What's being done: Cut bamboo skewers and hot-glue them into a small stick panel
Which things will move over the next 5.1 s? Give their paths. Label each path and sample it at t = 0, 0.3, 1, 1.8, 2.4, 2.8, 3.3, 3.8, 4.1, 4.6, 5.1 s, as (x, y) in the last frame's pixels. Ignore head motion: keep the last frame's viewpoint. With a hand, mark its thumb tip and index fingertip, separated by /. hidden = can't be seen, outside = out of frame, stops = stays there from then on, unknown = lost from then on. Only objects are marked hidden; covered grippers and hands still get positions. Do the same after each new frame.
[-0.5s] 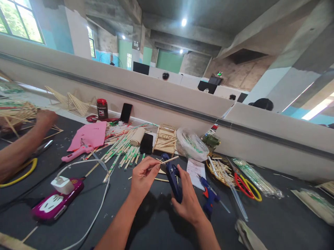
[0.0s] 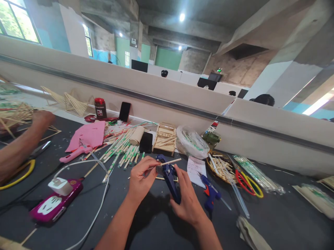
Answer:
blue pipe cutter: (170, 178) (169, 178) (171, 178) (169, 178) (170, 179) (169, 179) (167, 178) (162, 179) stops
short bamboo skewer: (167, 162) (167, 162) (169, 163) (167, 165) (167, 166) (167, 166) (159, 169) hidden hidden hidden hidden
left hand: (159, 167)/(162, 167) (158, 167)/(162, 166) (161, 168)/(161, 173) (160, 170)/(159, 169) (163, 171)/(158, 173) (163, 170)/(160, 172) (161, 168)/(156, 173) stops
right hand: (176, 198)/(176, 167) (175, 199)/(175, 167) (175, 197)/(177, 166) (175, 198)/(176, 166) (176, 196)/(175, 166) (175, 196)/(175, 166) (172, 193)/(170, 168) (166, 195)/(165, 177) (167, 194)/(164, 180) (165, 192)/(163, 185) (166, 191)/(164, 187)

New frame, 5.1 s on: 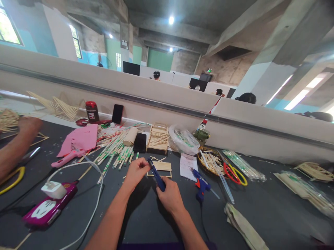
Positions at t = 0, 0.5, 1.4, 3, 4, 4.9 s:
blue pipe cutter: (157, 175) (157, 175) (160, 192) (160, 198) stops
short bamboo skewer: hidden hidden (140, 160) (137, 171) (160, 171) (160, 171)
left hand: (151, 168)/(147, 169) (151, 167)/(149, 170) (148, 158)/(148, 154) (140, 155)/(140, 158) (149, 167)/(151, 166) (149, 169)/(150, 168)
right hand: (159, 187)/(157, 183) (159, 185)/(157, 185) (164, 207)/(165, 188) (209, 156)/(211, 156) (173, 171)/(171, 171) (174, 176)/(171, 169)

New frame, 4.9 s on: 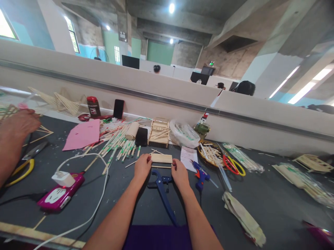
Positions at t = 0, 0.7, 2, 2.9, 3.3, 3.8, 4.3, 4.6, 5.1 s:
blue pipe cutter: (162, 187) (162, 187) (162, 187) (162, 187) (157, 192) (156, 195) stops
blue hot glue gun: (201, 175) (201, 175) (201, 175) (201, 175) (201, 175) (200, 172) (199, 170) (204, 165) (193, 156)
short bamboo skewer: (161, 162) (161, 162) (161, 161) hidden hidden hidden hidden hidden (150, 144)
left hand: (150, 161)/(152, 160) (147, 160)/(149, 157) (147, 161)/(150, 157) (143, 152)/(146, 150) (142, 151)/(144, 149) (160, 156)/(160, 157) (161, 160)/(161, 162) (161, 158)/(160, 161) (149, 148)/(149, 147)
right hand: (175, 167)/(172, 161) (175, 167)/(172, 161) (176, 166)/(172, 161) (176, 166)/(173, 165) (167, 184)/(162, 182) (192, 158)/(190, 160) (197, 173)/(204, 177) (201, 169)/(206, 172) (190, 161)/(190, 161)

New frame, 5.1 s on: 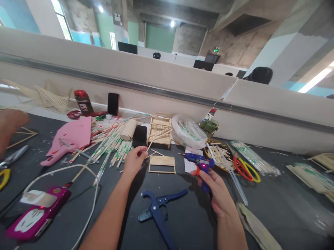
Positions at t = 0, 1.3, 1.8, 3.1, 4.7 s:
blue hot glue gun: (201, 165) (197, 167) (197, 167) (194, 173) (192, 170)
short bamboo skewer: (149, 147) hidden (161, 158) (160, 168) (159, 157)
left hand: (147, 153)/(148, 151) (159, 161)/(160, 163) (158, 160)/(159, 161) (155, 169)/(156, 168) (155, 161)/(156, 163)
right hand: (199, 172)/(197, 169) (192, 171)/(192, 174) (192, 171)/(191, 174) (192, 178)/(192, 181) (190, 175)/(192, 181)

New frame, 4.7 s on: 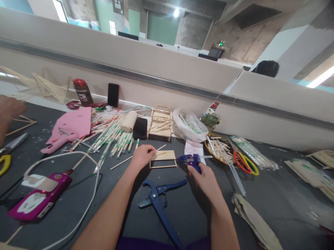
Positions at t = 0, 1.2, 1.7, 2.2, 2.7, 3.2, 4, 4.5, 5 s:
blue hot glue gun: (192, 161) (192, 161) (192, 161) (192, 161) (192, 161) (192, 161) (192, 158) (166, 163) (165, 163)
right hand: (190, 166)/(191, 171) (190, 167)/(191, 171) (190, 166)/(192, 172) (189, 167)/(193, 173) (189, 166)/(193, 173) (190, 167)/(194, 173) (188, 164)/(188, 169) (166, 168)/(164, 168) (164, 169)/(164, 169)

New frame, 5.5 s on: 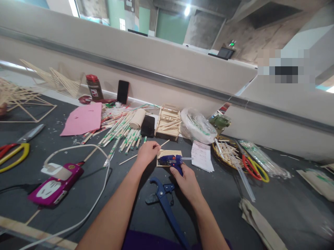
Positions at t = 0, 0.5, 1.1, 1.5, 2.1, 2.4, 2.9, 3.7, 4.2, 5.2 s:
blue hot glue gun: (173, 162) (173, 162) (174, 162) (174, 162) (201, 155) (207, 156) (208, 154) (206, 155) stops
short bamboo skewer: (164, 144) (164, 144) (164, 144) (164, 144) (170, 150) (161, 150) (160, 148) (158, 147) stops
left hand: (159, 148)/(160, 150) (160, 148)/(161, 150) (160, 148)/(160, 150) (159, 148)/(160, 150) (167, 152)/(168, 153) (174, 160)/(174, 162) (172, 160)/(173, 162) (170, 157)/(172, 154) (172, 157)/(171, 156) (155, 150)/(157, 147)
right hand: (173, 167)/(172, 167) (173, 167)/(172, 167) (174, 168)/(172, 168) (173, 168)/(172, 168) (201, 158)/(196, 159) (207, 157)/(201, 160) (208, 156)/(202, 158) (206, 157)/(200, 159) stops

